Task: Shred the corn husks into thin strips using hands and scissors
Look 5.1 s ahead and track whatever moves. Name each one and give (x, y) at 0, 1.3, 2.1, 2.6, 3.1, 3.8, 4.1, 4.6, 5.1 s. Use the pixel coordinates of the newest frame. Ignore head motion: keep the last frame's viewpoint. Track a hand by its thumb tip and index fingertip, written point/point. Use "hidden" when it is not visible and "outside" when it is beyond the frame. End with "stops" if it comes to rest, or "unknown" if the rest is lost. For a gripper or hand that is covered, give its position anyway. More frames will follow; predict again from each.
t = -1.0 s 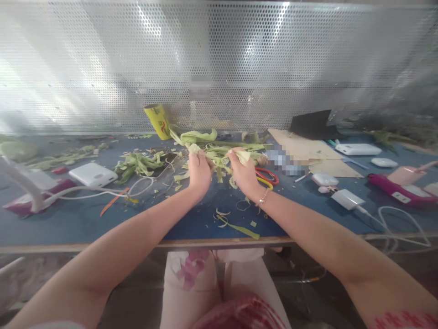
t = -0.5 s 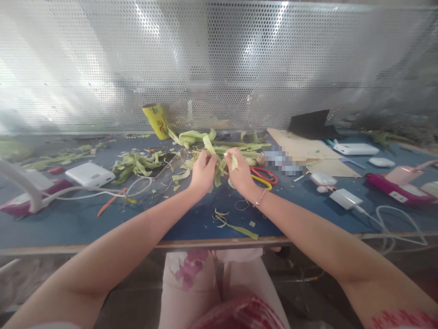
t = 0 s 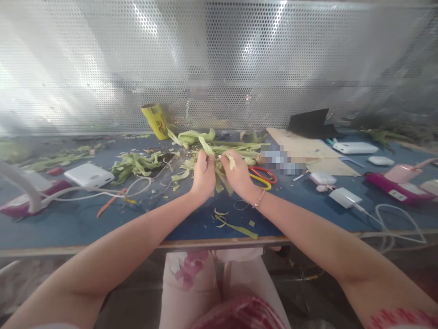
right hand: (221, 157)/(222, 161) (231, 146)/(231, 159) (225, 151)/(229, 162) (218, 159)/(231, 169) (223, 171)/(223, 169) (232, 175)/(225, 168) (222, 167)/(222, 171) (213, 168)/(219, 172) (212, 173)/(213, 169)

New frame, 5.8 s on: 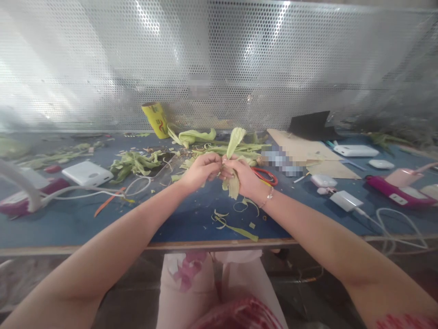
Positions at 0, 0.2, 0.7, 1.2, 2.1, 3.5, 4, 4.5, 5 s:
pale green corn husk bunch: (229, 164) (231, 164) (232, 159) (219, 158) (218, 161) (223, 164) (223, 162) (225, 167) (226, 168)
left hand: (222, 168)/(215, 170) (228, 163)/(222, 167) (222, 160)/(216, 168) (218, 155)/(214, 163) (205, 151)/(204, 161) (224, 164)/(219, 161) (220, 166)/(223, 160) (224, 163)/(222, 167) (225, 168)/(222, 172)
right hand: (220, 161)/(227, 166) (224, 159)/(230, 163) (230, 150)/(227, 160) (225, 155)/(219, 172) (226, 151)/(228, 163) (228, 166)/(230, 165) (229, 162)/(233, 168) (230, 165)/(227, 166) (231, 168)/(228, 167)

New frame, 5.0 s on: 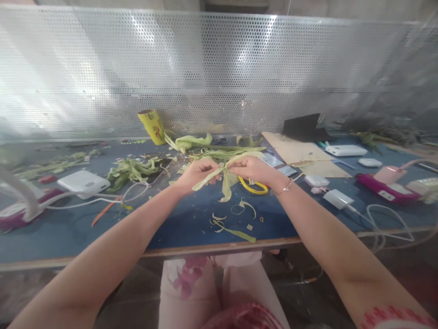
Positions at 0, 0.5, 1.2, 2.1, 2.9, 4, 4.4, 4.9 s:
pale green corn husk bunch: (222, 172) (220, 165) (217, 165) (216, 170) (218, 175) (208, 183) (208, 183) (214, 168)
left hand: (221, 173)/(218, 176) (222, 165)/(220, 169) (216, 165)/(213, 170) (214, 163)/(210, 168) (218, 171)/(216, 171) (214, 184)/(214, 184) (209, 185)/(212, 186) (215, 165)/(211, 170)
right hand: (228, 172)/(225, 171) (228, 158)/(233, 160) (221, 168)/(221, 171) (223, 161)/(222, 167) (225, 169)/(228, 172) (220, 182)/(218, 185) (221, 181)/(221, 185) (225, 166)/(220, 163)

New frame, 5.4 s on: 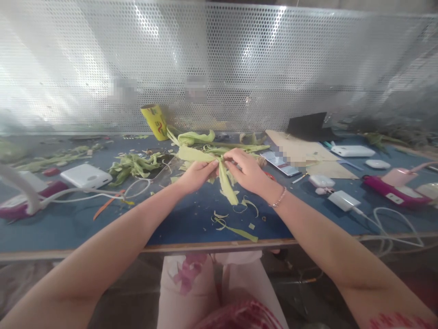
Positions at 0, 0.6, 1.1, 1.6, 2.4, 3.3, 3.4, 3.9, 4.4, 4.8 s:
pale green corn husk bunch: (218, 164) (219, 165) (216, 162) (217, 157) (216, 154) (207, 159) (208, 160) (207, 161) (218, 157) (206, 166)
left hand: (217, 162)/(217, 171) (220, 163)/(215, 169) (212, 169)/(212, 169) (224, 164)/(220, 164) (223, 163)/(219, 167) (211, 154)/(207, 159) (211, 152)/(207, 156) (205, 145)/(194, 150) (219, 164)/(220, 143) (206, 145)/(211, 155)
right hand: (227, 163)/(223, 163) (230, 161)/(225, 165) (213, 170)/(221, 173) (226, 161)/(224, 164) (227, 161)/(220, 161) (216, 177)/(219, 186) (215, 177)/(215, 184) (219, 163)/(226, 171) (233, 153)/(227, 152) (220, 176)/(207, 174)

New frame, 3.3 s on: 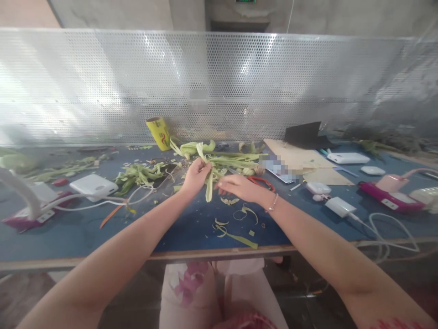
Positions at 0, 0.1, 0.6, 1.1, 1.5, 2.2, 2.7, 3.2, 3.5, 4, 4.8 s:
pale green corn husk bunch: (209, 168) (210, 169) (209, 170) (219, 166) (208, 175) (224, 183) (229, 173) (224, 168) (223, 169) (220, 166) (217, 171)
left hand: (212, 164)/(209, 168) (212, 162)/(209, 165) (207, 156)/(197, 160) (220, 173)/(221, 154) (208, 156)/(213, 165) (230, 186)/(232, 190) (230, 191)/(229, 179) (221, 182)/(225, 168) (221, 180)/(221, 176) (209, 163)/(213, 162) (217, 170)/(215, 177)
right hand: (217, 185)/(220, 194) (217, 185)/(216, 192) (220, 172)/(227, 179) (233, 163)/(227, 162) (221, 184)/(209, 182) (221, 173)/(220, 158) (243, 152)/(246, 154) (241, 155)/(248, 155) (243, 154)/(251, 154) (240, 159)/(247, 159) (226, 173)/(225, 155)

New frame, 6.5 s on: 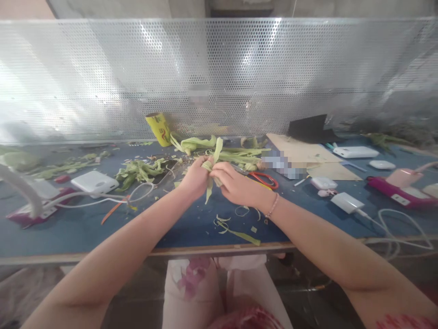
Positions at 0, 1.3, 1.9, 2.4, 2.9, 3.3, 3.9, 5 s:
pale green corn husk bunch: (214, 169) (221, 165) (216, 165) (221, 164) (219, 164) (212, 160) stops
left hand: (216, 159)/(214, 163) (216, 158)/(215, 166) (210, 158)/(215, 164) (228, 167)/(225, 166) (224, 165)/(219, 163) (218, 159)/(211, 159) stops
right hand: (225, 185)/(206, 178) (221, 163)/(220, 165) (216, 170)/(215, 172) (222, 166)/(228, 170) (228, 161)/(226, 162) (221, 170)/(221, 170) (220, 175)/(223, 175) (222, 165)/(231, 163)

